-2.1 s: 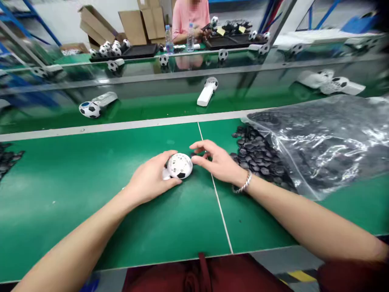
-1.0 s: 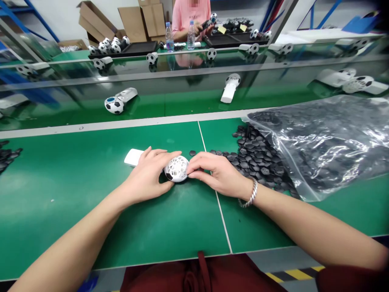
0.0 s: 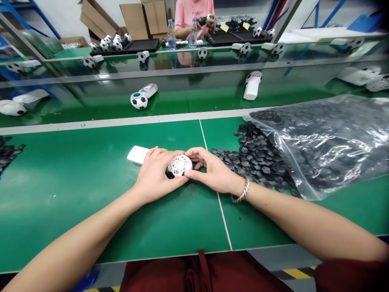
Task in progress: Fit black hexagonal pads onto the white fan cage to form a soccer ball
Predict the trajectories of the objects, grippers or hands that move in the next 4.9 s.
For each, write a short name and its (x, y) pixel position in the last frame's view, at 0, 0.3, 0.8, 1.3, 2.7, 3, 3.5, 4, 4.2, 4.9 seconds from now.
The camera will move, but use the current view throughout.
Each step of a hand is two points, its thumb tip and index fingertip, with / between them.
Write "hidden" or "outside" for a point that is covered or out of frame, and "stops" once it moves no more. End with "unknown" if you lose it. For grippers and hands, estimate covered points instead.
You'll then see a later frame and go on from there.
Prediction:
white soccer-ball handheld fan: (171, 164) (175, 168) (176, 167) (171, 160) (179, 160) (178, 161) (180, 160) (181, 157) (189, 158) (187, 166)
black hexagonal pad: (185, 174) (186, 179) (182, 180) (172, 174) hidden hidden hidden hidden hidden hidden
black hexagonal pad: (194, 151) (194, 151) (194, 154) (188, 159) (185, 182) (183, 179) (184, 178) (181, 175) (174, 175) hidden
black hexagonal pad: hidden hidden hidden hidden (216, 151) (216, 151) (216, 151) (212, 161) (210, 161) (193, 169)
left hand: (186, 176)/(185, 156) (194, 188)/(189, 158) (192, 185)/(188, 157) (183, 178)/(177, 153) (184, 185)/(191, 164) (188, 182)/(192, 165) (187, 180)/(190, 156) (184, 179)/(182, 155) (181, 179)/(186, 156) (179, 182)/(189, 162)
right hand: (186, 175)/(184, 157) (194, 151)/(191, 143) (193, 157)/(192, 152) (189, 163)/(183, 158) (190, 180)/(184, 182) (186, 178)/(183, 178) (183, 175)/(184, 157) (210, 166)/(212, 165) (211, 167)/(211, 165) (197, 169)/(189, 170)

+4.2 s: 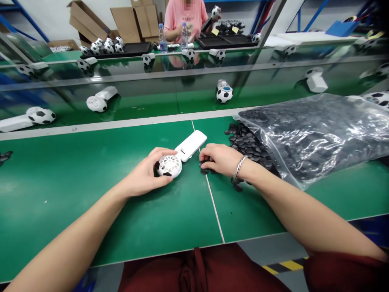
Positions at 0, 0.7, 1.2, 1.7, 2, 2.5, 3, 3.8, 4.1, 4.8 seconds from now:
white soccer-ball handheld fan: (179, 157) (177, 165) (178, 164) (177, 163) (177, 163) (185, 153) (200, 87) (237, 85) stops
white soccer-ball handheld fan: (101, 99) (101, 99) (101, 99) (101, 99) (101, 99) (101, 99) (101, 99) (162, 121) (161, 165) (172, 171)
black hexagonal pad: (202, 160) (184, 167) (184, 166) (179, 174) (178, 174) (179, 168) hidden hidden hidden hidden
black hexagonal pad: hidden hidden hidden hidden hidden hidden hidden (202, 171) (199, 172) (194, 175)
left hand: (174, 178)/(178, 155) (172, 181)/(181, 161) (176, 180)/(180, 160) (179, 177)/(181, 160) (178, 177)/(181, 161) (177, 169)/(181, 155) (193, 91)/(188, 85) (161, 138)/(163, 123) (146, 187)/(168, 164) (183, 187)/(172, 160)
right hand: (203, 166)/(204, 163) (188, 167)/(181, 168) (186, 167)/(184, 167) (179, 175)/(181, 175) (178, 173)/(184, 173) (179, 170)/(184, 167) (188, 171)/(193, 159) (209, 158)/(208, 155) (202, 176)/(199, 170) (200, 179)/(194, 178)

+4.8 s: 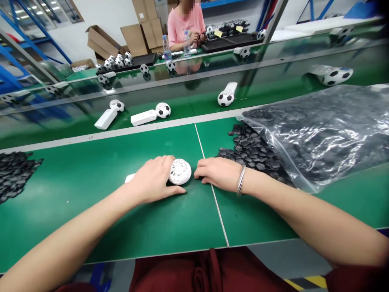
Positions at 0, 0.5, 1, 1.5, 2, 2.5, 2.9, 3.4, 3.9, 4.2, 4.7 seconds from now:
white soccer-ball handheld fan: (173, 173) (182, 173) (178, 171) (177, 172) stops
black hexagonal pad: (198, 177) (198, 166) (191, 161) (190, 164) (184, 176) stops
left hand: (186, 189)/(176, 163) (188, 182)/(178, 155) (180, 179)/(177, 154) (182, 181)/(178, 153) (185, 178)/(180, 155) stops
right hand: (203, 181)/(198, 180) (202, 168)/(197, 168) (193, 163)/(187, 162) (193, 165)/(191, 166) (185, 177)/(187, 180) (184, 176)/(183, 158) (183, 176)/(179, 178) (186, 175)/(180, 173) (187, 175)/(188, 177) stops

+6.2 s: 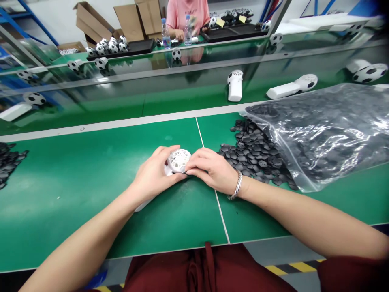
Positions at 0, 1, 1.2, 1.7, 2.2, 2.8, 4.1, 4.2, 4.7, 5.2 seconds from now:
black hexagonal pad: (184, 172) (178, 172) (171, 172) (171, 170) (169, 168) (169, 167) hidden hidden hidden hidden
black hexagonal pad: hidden (212, 167) (211, 166) (204, 165) (197, 160) (186, 169) (182, 171) (179, 173) (171, 177) hidden
black hexagonal pad: hidden hidden hidden (199, 168) (199, 168) (199, 168) (199, 168) (198, 166) (196, 165) (185, 174)
left hand: (185, 174)/(180, 148) (172, 172)/(181, 150) (164, 167)/(183, 152) (164, 165)/(186, 152) (164, 164)/(183, 150) (186, 176)/(183, 148) (184, 174)/(182, 150) (183, 176)/(185, 151) (175, 180)/(188, 159) (186, 179)/(188, 161)
right hand: (187, 171)/(186, 173) (210, 154)/(212, 156) (213, 166)/(215, 164) (208, 167)/(204, 167) (197, 164)/(195, 160) (189, 169)/(190, 170) (197, 166)/(200, 162) (198, 171)/(198, 165) (197, 166)/(195, 168) (187, 175)/(187, 175)

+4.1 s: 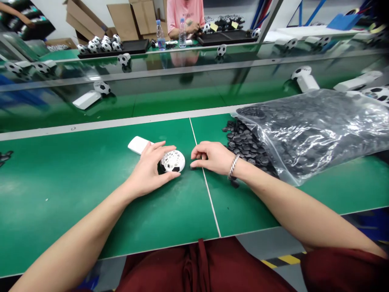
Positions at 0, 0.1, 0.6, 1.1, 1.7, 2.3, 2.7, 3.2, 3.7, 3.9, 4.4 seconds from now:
white soccer-ball handheld fan: (167, 158) (167, 157) (170, 158) (169, 159) (171, 158) (170, 153) (175, 154) (179, 159) (179, 159) (178, 159) (181, 160)
black hexagonal pad: (176, 170) (173, 172) (165, 175) hidden hidden hidden hidden hidden hidden hidden hidden
black hexagonal pad: (193, 166) (192, 165) (190, 164) (179, 172) (179, 171) (176, 171) hidden hidden hidden hidden hidden
black hexagonal pad: hidden hidden hidden hidden hidden hidden (199, 149) (181, 164) (177, 171) stops
left hand: (178, 173)/(176, 150) (177, 174)/(179, 151) (170, 179)/(182, 158) (180, 177)/(182, 160) (178, 174)/(184, 160) (179, 174)/(174, 151) (174, 176)/(177, 155) (173, 176)/(181, 158) (180, 174)/(183, 157) stops
right hand: (191, 165)/(193, 161) (192, 170)/(192, 164) (190, 165)/(189, 166) (181, 173)/(181, 173) (177, 172)/(185, 169) (212, 149)/(212, 147) (200, 150)/(199, 153) (187, 164)/(181, 167) (181, 170)/(180, 172) (178, 171)/(181, 167) (177, 168)/(182, 156)

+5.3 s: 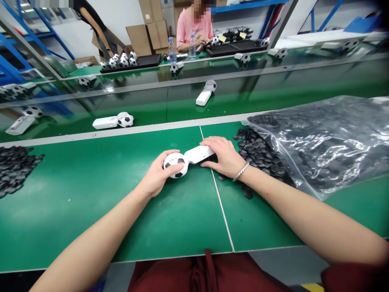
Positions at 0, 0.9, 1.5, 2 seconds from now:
white soccer-ball handheld fan: (188, 159) (181, 151) (180, 151) (185, 153)
left hand: (184, 164)/(180, 153) (152, 144)/(171, 146) (157, 144)/(170, 145) (163, 148)/(172, 147)

